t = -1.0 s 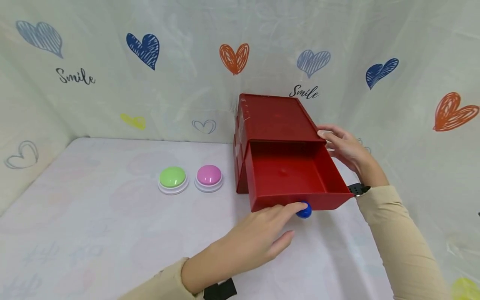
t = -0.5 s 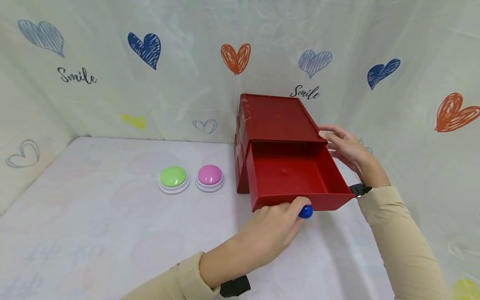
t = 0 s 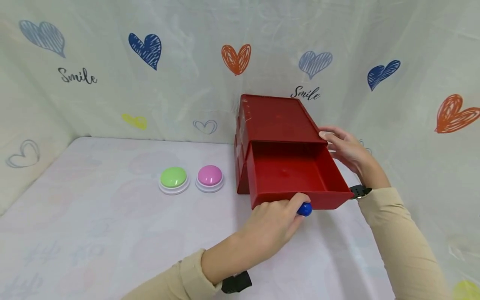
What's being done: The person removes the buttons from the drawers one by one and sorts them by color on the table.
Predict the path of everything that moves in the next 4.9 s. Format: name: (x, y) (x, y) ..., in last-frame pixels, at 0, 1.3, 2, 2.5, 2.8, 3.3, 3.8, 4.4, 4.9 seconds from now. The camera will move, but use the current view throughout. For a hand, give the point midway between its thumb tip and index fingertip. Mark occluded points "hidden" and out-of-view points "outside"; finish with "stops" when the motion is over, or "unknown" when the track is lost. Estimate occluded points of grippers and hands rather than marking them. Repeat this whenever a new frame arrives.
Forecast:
red drawer with blue knob: (296, 178) (294, 172) (295, 172) (294, 170) (293, 167) (292, 164) (291, 162) (290, 161) (289, 159)
left hand: (305, 217) (302, 201) (304, 199) (302, 194) (299, 188) (298, 184) (296, 180) (295, 176) (293, 170)

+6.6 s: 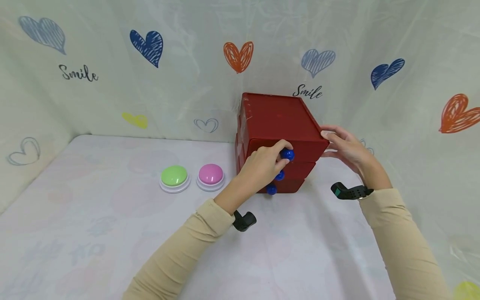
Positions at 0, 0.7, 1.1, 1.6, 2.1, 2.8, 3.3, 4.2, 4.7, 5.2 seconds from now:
red drawer with blue knob: (283, 171) (283, 171) (283, 171) (283, 171) (280, 171) (281, 172) (280, 174) (281, 177) (282, 179) (282, 182)
left hand: (289, 156) (288, 157) (282, 166) (277, 177) (281, 176) (282, 177) (282, 183) (285, 191) (286, 197) (287, 201)

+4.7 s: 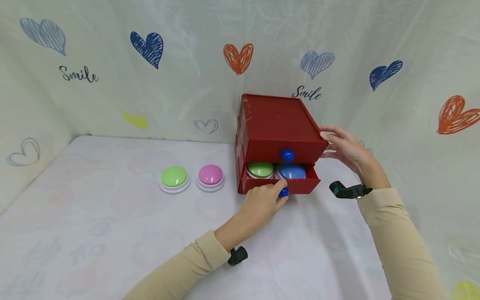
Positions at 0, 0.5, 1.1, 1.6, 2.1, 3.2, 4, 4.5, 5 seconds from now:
red drawer with blue knob: (281, 180) (282, 182) (282, 184) (283, 188) (283, 191) stops
green button with white base: (260, 170) (260, 170) (260, 170) (260, 170) (260, 170) (260, 170) (260, 170) (268, 192) (268, 193)
left hand: (286, 197) (286, 202) (287, 208) (289, 216) (291, 223) (290, 229) (278, 192) (273, 193) (269, 195)

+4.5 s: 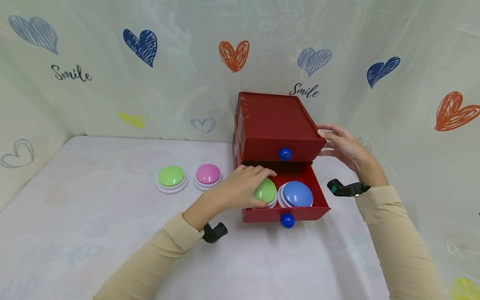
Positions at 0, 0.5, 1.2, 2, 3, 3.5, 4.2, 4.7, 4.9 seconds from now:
green button with white base: (263, 193) (264, 193) (265, 194) (271, 188) (212, 188) (183, 195) (170, 207) stops
left hand: (271, 192) (266, 194) (270, 193) (273, 187) (216, 187) (185, 195) (170, 206) stops

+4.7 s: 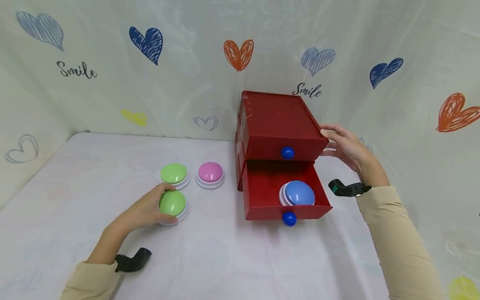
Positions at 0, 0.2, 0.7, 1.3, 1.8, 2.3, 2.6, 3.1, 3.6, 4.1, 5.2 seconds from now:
left hand: (173, 206) (172, 206) (173, 206) (172, 206) (173, 199) (191, 189) (214, 185) (255, 181) (280, 184) (291, 189) (295, 194)

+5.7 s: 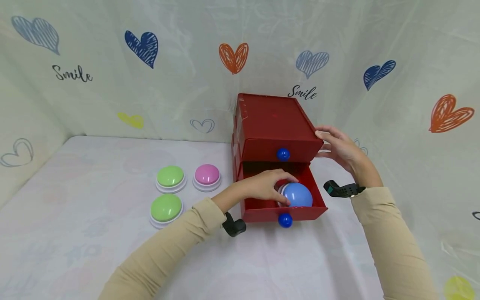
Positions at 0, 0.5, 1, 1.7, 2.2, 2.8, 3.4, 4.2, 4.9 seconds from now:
blue button with white base: (296, 196) (296, 195) (297, 195) (296, 194) (296, 192) (285, 186) (249, 178) (173, 170) (133, 172)
left hand: (292, 194) (293, 191) (292, 190) (292, 190) (292, 186) (278, 177) (238, 169) (157, 165) (114, 170)

